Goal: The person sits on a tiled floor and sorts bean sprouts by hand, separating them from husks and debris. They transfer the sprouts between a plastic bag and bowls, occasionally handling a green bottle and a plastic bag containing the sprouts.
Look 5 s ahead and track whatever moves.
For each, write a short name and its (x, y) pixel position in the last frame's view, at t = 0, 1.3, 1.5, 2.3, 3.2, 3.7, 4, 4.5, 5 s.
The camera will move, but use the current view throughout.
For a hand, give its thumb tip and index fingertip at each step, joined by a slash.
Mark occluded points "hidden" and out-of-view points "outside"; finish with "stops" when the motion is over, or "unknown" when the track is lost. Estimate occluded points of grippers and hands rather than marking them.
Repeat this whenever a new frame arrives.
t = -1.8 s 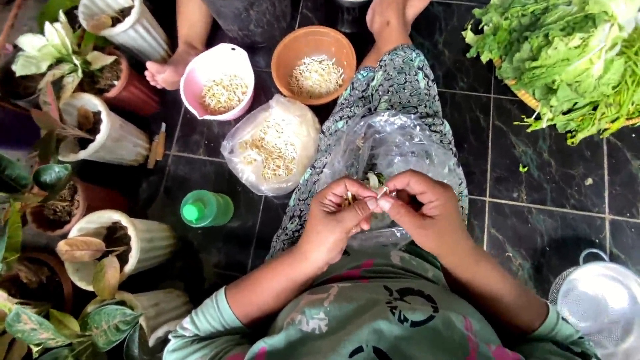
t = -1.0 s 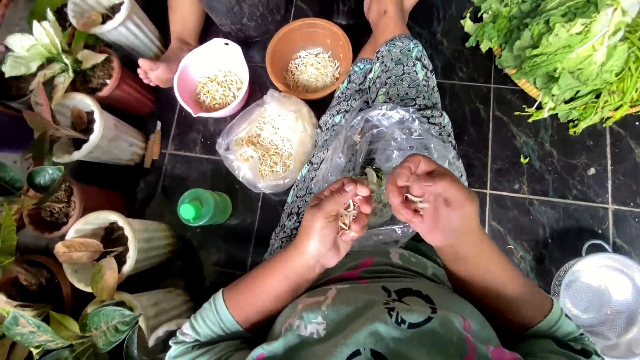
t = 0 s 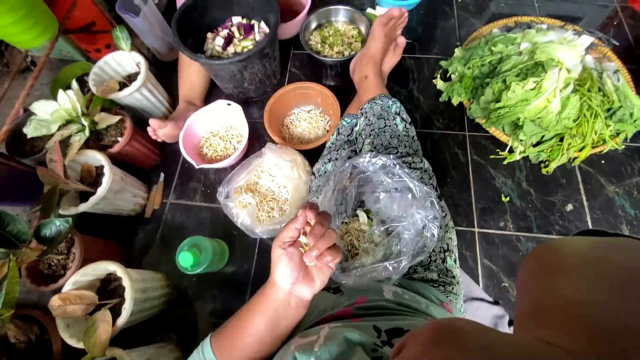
handful of bean sprouts: (304, 238) (327, 244) (328, 249) (332, 253) (349, 271) (344, 257) (334, 249) stops
left hand: (305, 213)/(309, 216) (310, 215)/(315, 219) (315, 220)/(319, 226) (321, 225)/(328, 232) (361, 246)/(366, 238) (339, 230)/(355, 237) (327, 226)/(336, 220) (291, 220)/(341, 203) (293, 221)/(343, 203)
right hand: outside (376, 248)/(368, 227) (365, 251)/(355, 235) (362, 249)/(352, 237) (369, 241)/(366, 239) (400, 234)/(394, 237) (406, 238)/(396, 243) (355, 257)/(343, 245) (349, 253)/(342, 247)

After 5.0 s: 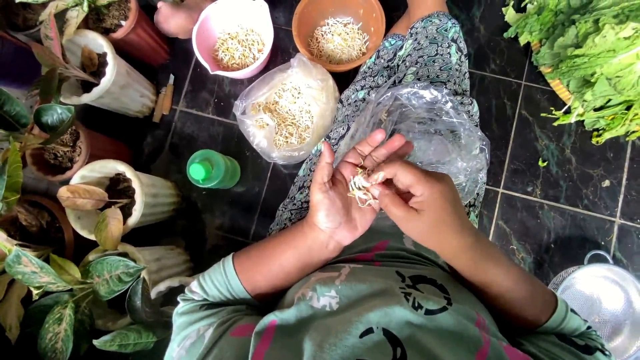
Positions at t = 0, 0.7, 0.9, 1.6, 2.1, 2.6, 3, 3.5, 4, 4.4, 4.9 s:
handful of bean sprouts: (361, 187) (368, 196) (369, 196) (375, 184) (370, 191) (371, 182) (366, 177) (372, 178) stops
left hand: (322, 144)/(382, 133) (387, 171)/(385, 161) (387, 171)/(387, 161) (389, 176)/(392, 167) (383, 166)/(383, 164) (386, 171)/(378, 167) (385, 170)/(376, 165) (390, 174)/(389, 166) (398, 183)/(396, 169) (394, 178)/(392, 172) (388, 169)/(386, 163)
right hand: (379, 190)/(373, 182) (394, 173)/(397, 172) (393, 176)/(395, 171) (396, 179)/(402, 180) (396, 167)/(392, 157) (390, 171)/(395, 160) (416, 164)/(409, 158) (421, 164)/(411, 170) (411, 167)/(409, 163) (405, 167)/(403, 163) (429, 154)/(421, 157)

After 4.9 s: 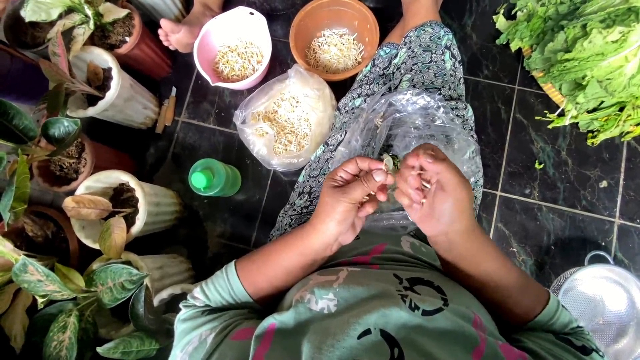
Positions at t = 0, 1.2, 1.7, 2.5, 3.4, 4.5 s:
handful of bean sprouts: (368, 183) (368, 183) (372, 193) (365, 193) (363, 196) (359, 191)
small bunch of trimmed bean sprouts: (425, 186) hidden hidden (439, 186) hidden (434, 194)
left hand: (383, 173)/(382, 168) (390, 185)/(382, 165) (392, 185)/(388, 174) (364, 162)/(386, 163) (335, 150)/(388, 149) (367, 166)/(374, 162)
right hand: (423, 158)/(414, 161) (395, 184)/(393, 169) (395, 190)/(392, 175) (440, 171)/(435, 167) (379, 193)/(371, 182) (421, 175)/(418, 174)

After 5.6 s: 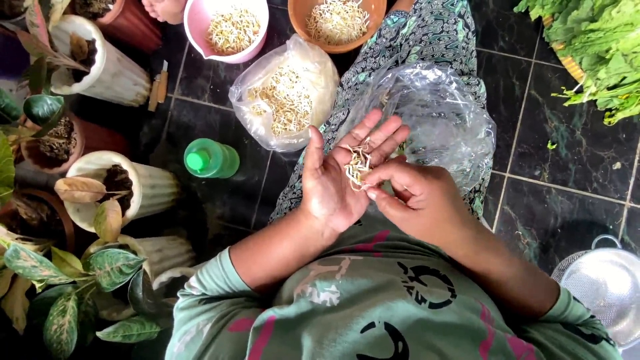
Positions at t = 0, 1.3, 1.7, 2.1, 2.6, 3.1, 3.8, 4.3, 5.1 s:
handful of bean sprouts: (356, 166) (357, 164) (360, 162) (358, 165) (362, 161) (368, 188) (358, 162) (360, 165) (367, 172)
left hand: (308, 130)/(380, 112) (337, 134)/(379, 122) (314, 132)/(382, 119) (318, 132)/(381, 120) (388, 156)/(388, 147) (385, 159)/(390, 166) (322, 128)/(381, 111) (316, 128)/(379, 109) (383, 155)/(382, 148)
right hand: (373, 190)/(366, 180) (436, 159)/(422, 184) (376, 178)/(353, 167) (371, 179)/(367, 172) (396, 161)/(396, 156) (393, 174)/(394, 170) (433, 149)/(421, 158) (377, 172)/(379, 161) (397, 164)/(398, 157)

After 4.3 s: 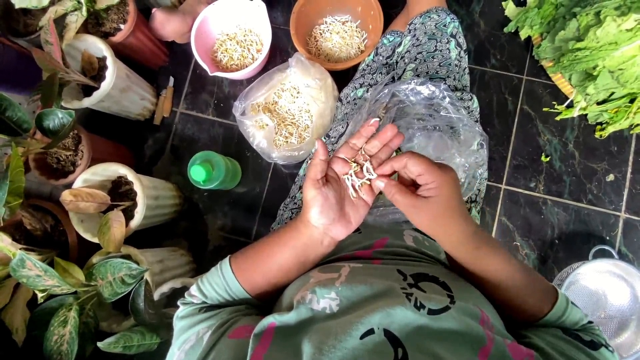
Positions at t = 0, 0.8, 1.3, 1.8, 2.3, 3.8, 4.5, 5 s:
handful of bean sprouts: (359, 175) (365, 182) (367, 180) (371, 189) (361, 172) (356, 174) (366, 179) (376, 169)
left hand: (317, 140)/(377, 123) (380, 166)/(380, 160) (383, 166)/(383, 160) (385, 165)/(388, 170) (340, 148)/(380, 134) (343, 146)/(380, 136) (323, 136)/(392, 124) (363, 155)/(383, 154)
right hand: (375, 182)/(376, 172) (394, 175)/(394, 168) (388, 174)/(386, 169) (401, 169)/(394, 164) (440, 158)/(424, 170) (433, 176)/(427, 163) (381, 178)/(363, 160) (391, 161)/(390, 154)

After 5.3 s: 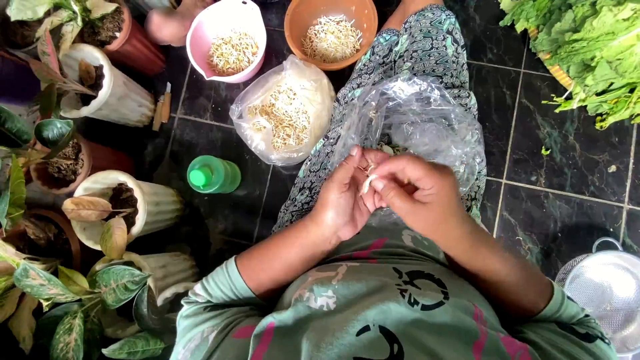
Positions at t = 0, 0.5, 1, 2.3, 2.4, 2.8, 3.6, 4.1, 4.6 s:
left hand: (357, 148)/(387, 158) (361, 156)/(395, 150) (375, 172)/(381, 159) (389, 176)/(391, 167) (388, 175)/(389, 168) (381, 169)/(383, 162) (374, 156)/(379, 160) (345, 148)/(388, 134) (339, 150)/(389, 135)
right hand: (378, 177)/(373, 174) (410, 161)/(406, 149) (401, 177)/(398, 162) (398, 173)/(401, 168) (395, 175)/(400, 170) (442, 165)/(436, 153) (403, 170)/(406, 170) (417, 170)/(404, 166) (370, 183)/(368, 170)

